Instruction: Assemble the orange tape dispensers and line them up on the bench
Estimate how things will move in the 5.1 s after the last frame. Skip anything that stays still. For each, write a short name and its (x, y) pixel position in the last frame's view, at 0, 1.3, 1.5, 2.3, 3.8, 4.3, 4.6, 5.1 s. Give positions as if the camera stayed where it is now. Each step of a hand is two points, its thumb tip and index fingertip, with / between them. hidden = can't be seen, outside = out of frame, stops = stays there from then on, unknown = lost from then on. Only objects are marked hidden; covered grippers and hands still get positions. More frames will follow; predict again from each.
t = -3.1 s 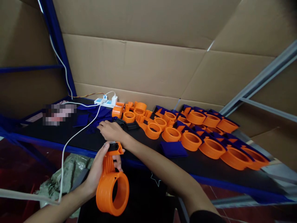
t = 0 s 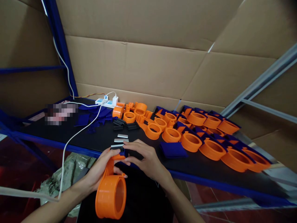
orange tape dispenser body: (111, 188) (122, 172) (127, 181) (119, 177) (117, 186) (125, 166) (126, 168) (117, 161)
black roller: (117, 149) (113, 144) hidden hidden hidden hidden hidden hidden
small blue side plate: (126, 152) (121, 145) (120, 145) (114, 145) (115, 153) (106, 148) (107, 149) (109, 172)
curved blue cover: (174, 149) (174, 149) (174, 149) (164, 149) (142, 155) (128, 149) (127, 149) (133, 166)
left hand: (121, 150)/(120, 148) (109, 150)/(115, 136) (104, 149)/(120, 135) (115, 141)/(129, 148) (119, 153)/(125, 150) (109, 145)/(111, 138) (107, 145)/(112, 136) (119, 173)/(114, 144)
right hand: (126, 159)/(124, 148) (123, 172)/(122, 166) (127, 168)/(127, 163) (169, 156)/(166, 155) (143, 161)/(141, 154) (132, 160)/(124, 143) (132, 158)/(124, 142) (131, 154)/(129, 150)

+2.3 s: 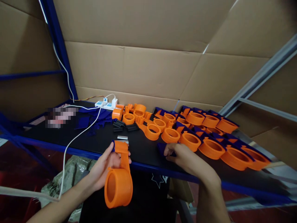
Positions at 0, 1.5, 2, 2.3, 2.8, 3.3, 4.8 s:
orange tape dispenser body: (119, 178) (117, 187) (125, 167) (126, 169) (117, 162) (115, 171) (155, 112)
small blue side plate: (114, 147) (115, 154) (106, 149) (107, 151) (109, 173) (109, 186) hidden
curved blue cover: (164, 149) (141, 155) (128, 150) (127, 149) (133, 167) (133, 176) (154, 107)
left hand: (114, 142)/(129, 149) (119, 154)/(124, 151) (109, 146)/(110, 139) (107, 146)/(111, 138) (119, 174)/(113, 145) (120, 193)/(118, 154) (127, 159)/(133, 171)
right hand: (169, 156)/(166, 155) (142, 162)/(140, 154) (131, 161)/(124, 144) (131, 158)/(123, 143) (130, 155)/(129, 151) (130, 162)/(134, 159) (157, 109)/(159, 106)

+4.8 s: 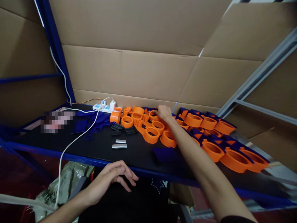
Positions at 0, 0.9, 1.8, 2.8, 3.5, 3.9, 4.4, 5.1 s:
orange tape dispenser body: (137, 110) (139, 103) (107, 188) (116, 188) (110, 182) (115, 177) (113, 184) (109, 183)
black roller: hidden hidden hidden hidden hidden (117, 144) (108, 150) (108, 147)
serrated metal blade: (119, 146) (119, 146) hidden (120, 148) (114, 144) (109, 143) (109, 145) (106, 144)
left hand: (125, 165)/(132, 178) (127, 167)/(134, 174) (112, 150)/(119, 146) (123, 157)/(122, 153) (114, 147)/(117, 146) (113, 148)/(113, 144) (113, 149)/(113, 147) (106, 144)/(114, 153)
right hand: (155, 112)/(157, 108) (143, 105)/(144, 98) (126, 148)/(123, 149) (127, 151)/(128, 150) (121, 126)/(118, 123) (122, 142)/(116, 141) (119, 154)/(110, 151) (117, 127)/(115, 124)

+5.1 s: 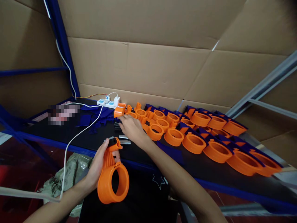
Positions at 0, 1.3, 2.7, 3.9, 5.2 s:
orange tape dispenser body: (113, 176) (108, 182) (114, 192) (117, 179) (116, 181)
black roller: (112, 142) (113, 143) (118, 153) (117, 150) hidden
small blue side plate: hidden (125, 146) (126, 157) (123, 151) (107, 149)
curved blue cover: (171, 153) (171, 153) (171, 153) (171, 153) (162, 152)
serrated metal blade: (110, 138) (111, 140) (119, 149) hidden (113, 141)
left hand: (110, 139)/(118, 148) (115, 143)/(117, 143) (124, 157)/(124, 151) (114, 155)/(116, 139) (108, 144)/(124, 148)
right hand: (121, 123)/(119, 119) (125, 150)/(121, 138) (128, 162)/(125, 153) (116, 188)/(119, 180) (159, 156)/(154, 140)

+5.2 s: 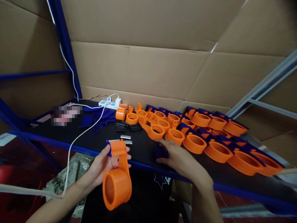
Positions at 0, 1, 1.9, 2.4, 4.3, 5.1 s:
orange tape dispenser body: (117, 180) (127, 163) (131, 166) (119, 163) (185, 115) (185, 115)
small blue side plate: (109, 149) (108, 145) (110, 149) (113, 175) hidden hidden
curved blue cover: (162, 152) (135, 144) (132, 150) (138, 167) (188, 109) (188, 109)
serrated metal blade: (115, 141) hidden hidden (108, 160) hidden hidden
left hand: (109, 144)/(126, 147) (111, 142)/(115, 135) (114, 147)/(114, 139) (124, 177)/(118, 148) (127, 154)/(140, 163) (130, 159)/(138, 165)
right hand: (159, 156)/(154, 140) (142, 158)/(139, 135) (140, 162)/(134, 142) (134, 162)/(130, 150) (190, 111)/(191, 110) (142, 112)/(143, 108)

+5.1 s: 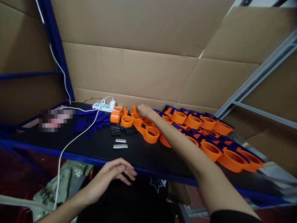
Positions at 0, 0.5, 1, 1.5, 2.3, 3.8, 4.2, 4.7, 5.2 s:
orange tape dispenser body: (136, 115) (134, 104) (114, 157) (107, 174) (116, 179) (110, 185) (114, 186) (108, 188) (103, 200)
black roller: hidden hidden hidden hidden hidden (124, 144) (113, 150) (112, 151) (115, 156)
serrated metal blade: (121, 141) (121, 141) (120, 140) (120, 140) (121, 145) (111, 146) (111, 147) (114, 145) (115, 151)
left hand: (125, 163)/(134, 169) (117, 155)/(126, 153) (107, 145)/(111, 139) (109, 152)/(110, 141) (117, 159)/(119, 148) (111, 149)/(114, 151) (114, 152)/(116, 151) (109, 145)/(119, 155) (112, 152)/(121, 151)
right hand: (137, 114)/(137, 110) (138, 101)/(136, 99) (118, 152)/(115, 152) (122, 140)/(120, 139) (127, 144)/(125, 144) (131, 143)/(126, 138) (120, 152)/(119, 152) (118, 141)/(114, 140) (93, 141)/(91, 139)

